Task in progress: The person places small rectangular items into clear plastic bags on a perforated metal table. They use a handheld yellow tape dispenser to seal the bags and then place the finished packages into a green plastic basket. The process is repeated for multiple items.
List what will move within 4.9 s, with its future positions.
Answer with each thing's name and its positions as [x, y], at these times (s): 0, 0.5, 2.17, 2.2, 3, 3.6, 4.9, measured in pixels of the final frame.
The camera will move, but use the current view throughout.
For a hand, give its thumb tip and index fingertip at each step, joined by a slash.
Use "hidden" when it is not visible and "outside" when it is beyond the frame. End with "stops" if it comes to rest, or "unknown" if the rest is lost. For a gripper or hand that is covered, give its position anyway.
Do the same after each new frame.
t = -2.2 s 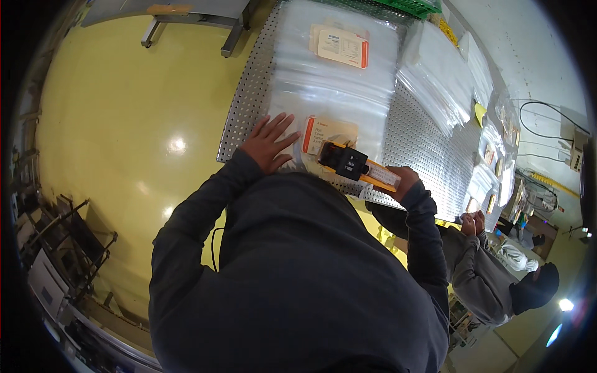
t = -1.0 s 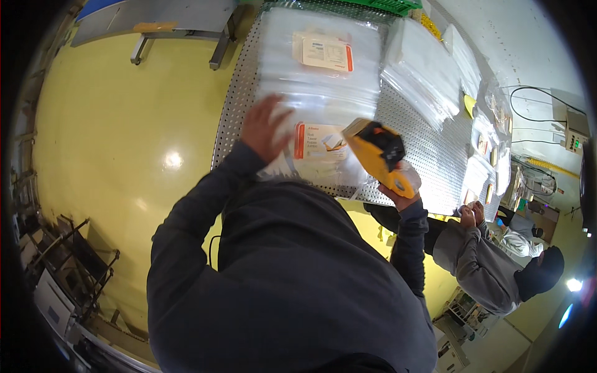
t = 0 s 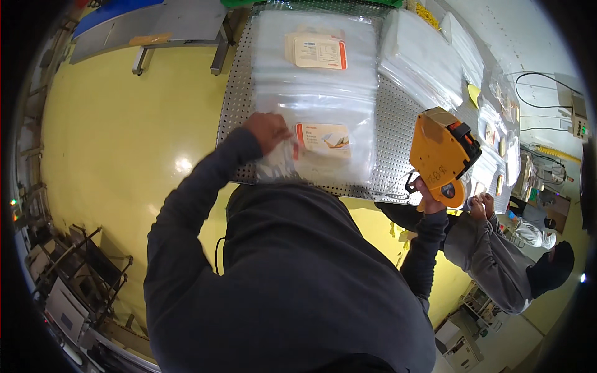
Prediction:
yellow handheld label gun: [442, 155] [385, 159] [368, 163] [365, 163] [443, 157] [403, 158] [430, 146]
clear labelled plastic bag: [319, 140] [321, 57] hidden hidden hidden hidden hidden
clear labelled plastic bag: hidden hidden [316, 143] [316, 143] [319, 144] [317, 52] hidden
clear labelled plastic bag: hidden hidden hidden hidden hidden [317, 143] [325, 91]
left hand: [287, 133]/[286, 130] [265, 85]/[260, 75] [284, 152]/[289, 130] [283, 157]/[288, 134] [286, 140]/[284, 137] [290, 101]/[290, 81] [286, 64]/[283, 67]
right hand: [418, 183]/[425, 172] [388, 194]/[395, 177] [378, 196]/[384, 180] [378, 195]/[385, 180] [423, 185]/[425, 176] [384, 187]/[393, 175] [405, 179]/[414, 166]

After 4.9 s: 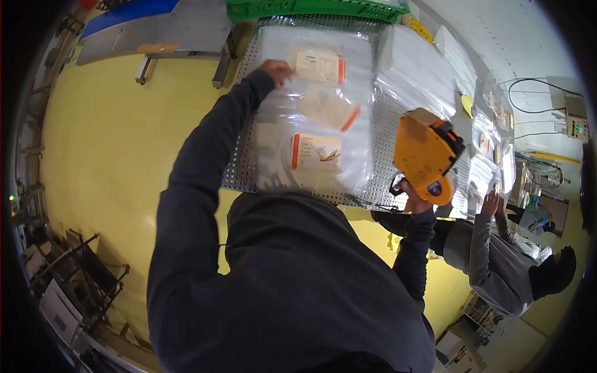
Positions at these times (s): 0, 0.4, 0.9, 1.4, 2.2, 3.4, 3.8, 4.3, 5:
yellow handheld label gun: [425, 155] [368, 168] [355, 169] [432, 174] [371, 152] [359, 166] [346, 168] [433, 152] [373, 172]
clear labelled plastic bag: [325, 104] [317, 67] [317, 67] [317, 67] hidden hidden hidden hidden hidden
clear labelled plastic bag: [315, 153] [315, 153] [315, 153] [318, 153] [311, 67] [316, 66] [316, 66] [316, 66] hidden
clear labelled plastic bag: hidden hidden hidden hidden [314, 151] [314, 151] [314, 151] [315, 153] [315, 67]
left hand: [288, 78]/[285, 81] [273, 140]/[271, 122] [280, 179]/[286, 157] [293, 132]/[288, 136] [260, 50]/[253, 44] [281, 173]/[285, 151] [284, 172]/[289, 151] [284, 167]/[287, 154] [269, 81]/[262, 74]
right hand: [402, 188]/[410, 175] [378, 202]/[385, 182] [382, 189]/[390, 178] [404, 198]/[408, 189] [357, 187]/[372, 168] [368, 197]/[374, 182] [369, 189]/[373, 175] [422, 184]/[427, 174] [381, 204]/[388, 187]

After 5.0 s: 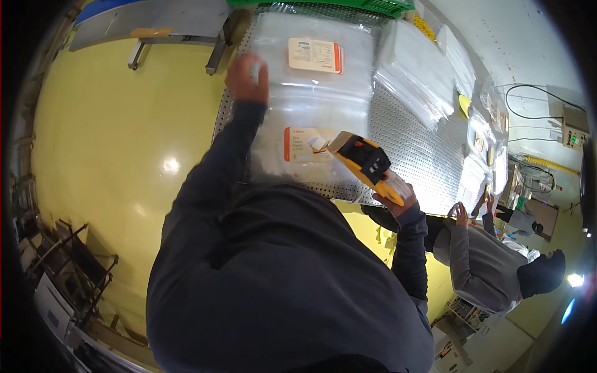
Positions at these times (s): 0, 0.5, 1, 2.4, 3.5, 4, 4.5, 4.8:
yellow handheld label gun: [368, 166] [335, 168] [435, 155] [404, 175] [397, 168] [369, 153] [336, 166] [381, 161]
clear labelled plastic bag: [310, 144] [310, 144] [311, 144] [319, 56] hidden hidden hidden hidden
clear labelled plastic bag: hidden hidden hidden [307, 144] [309, 56] [315, 57] stops
left hand: [266, 69]/[259, 61] [273, 170]/[279, 145] [281, 143]/[281, 138] [272, 170]/[290, 152] [258, 30]/[255, 18] [268, 164]/[270, 137] [272, 165]/[279, 142] [270, 162]/[279, 143]
right hand: [374, 199]/[383, 182] [372, 181]/[371, 168] [412, 181]/[417, 173] [377, 200]/[385, 191] [366, 191]/[382, 174] [368, 188]/[377, 169] [360, 188]/[365, 172] [392, 186]/[399, 172]

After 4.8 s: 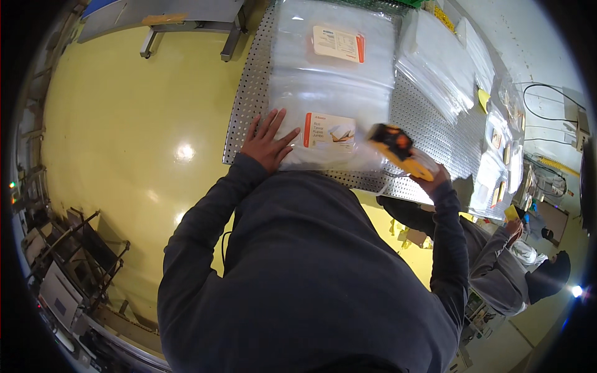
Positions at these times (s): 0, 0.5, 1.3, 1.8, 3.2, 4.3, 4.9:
yellow handheld label gun: [401, 151] [438, 177] [419, 160] [433, 156] stops
stack of clear plastic bags: hidden hidden [332, 119] [329, 115] [328, 105] [332, 84] [329, 80]
clear labelled plastic bag: [329, 131] [338, 111] [345, 42] [345, 42] [344, 46] hidden hidden
left hand: [289, 148]/[299, 129] [316, 75]/[307, 82] [308, 84]/[311, 56] [281, 111]/[275, 83] [297, 82]/[302, 76] [284, 104]/[278, 95] [290, 96]/[272, 73]
right hand: [411, 177]/[419, 164] [411, 191]/[413, 185] [406, 176]/[398, 176] [402, 159]/[409, 154] [374, 128]/[384, 116] [406, 97]/[411, 95] [377, 86]/[386, 89]

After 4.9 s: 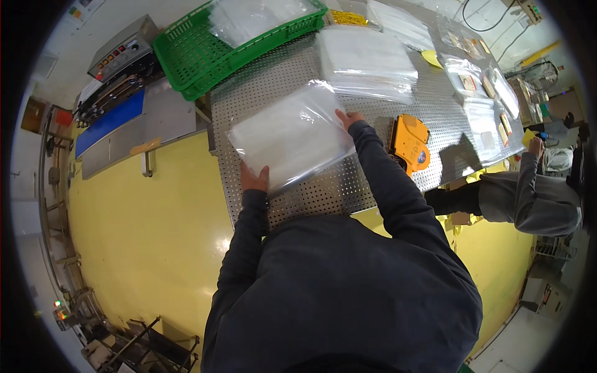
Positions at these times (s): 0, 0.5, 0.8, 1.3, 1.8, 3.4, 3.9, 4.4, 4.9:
stack of clear plastic bags: [291, 136] [292, 137] [290, 135] [293, 135] [285, 139] [282, 138] [292, 152] [297, 169] [301, 168]
left hand: [267, 166]/[244, 155] [265, 170]/[232, 162] [264, 168]/[229, 160] [257, 161]/[248, 153] [246, 160]/[239, 153] [248, 175]/[244, 171] [264, 193]/[253, 179] [272, 204]/[242, 187] [275, 205]/[250, 184]
right hand: [333, 116]/[344, 113] [346, 152]/[355, 142] [346, 143]/[349, 142] [354, 149]/[354, 147] [346, 147]/[347, 144] [334, 141]/[345, 135] [339, 150]/[352, 150] [349, 164]/[366, 162] [347, 166]/[362, 162]

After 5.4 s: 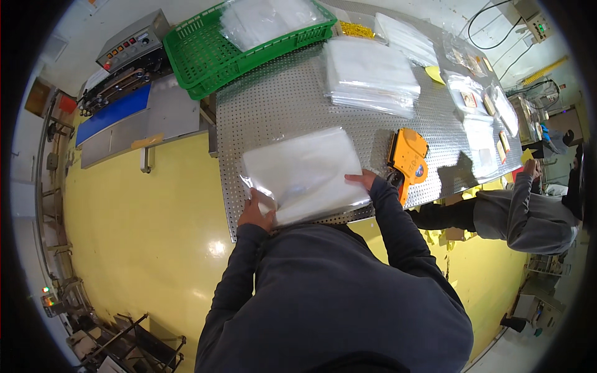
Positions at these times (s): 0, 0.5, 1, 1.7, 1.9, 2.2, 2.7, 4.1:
stack of clear plastic bags: [303, 175] [308, 163] [381, 58] [374, 69] [374, 69] [371, 66] stops
left hand: [272, 212]/[251, 187] [258, 200]/[239, 185] [255, 201]/[240, 187] [253, 205]/[239, 192] [252, 205]/[239, 192] [252, 205]/[239, 192] [250, 208]/[245, 208] [305, 192]/[309, 191]
right hand: [345, 176]/[343, 175] [354, 173]/[352, 169] [424, 91]/[422, 85] [412, 81]/[421, 75] [411, 84]/[424, 74] [406, 71]/[417, 60] [361, 125]/[364, 125] [306, 195]/[305, 187]

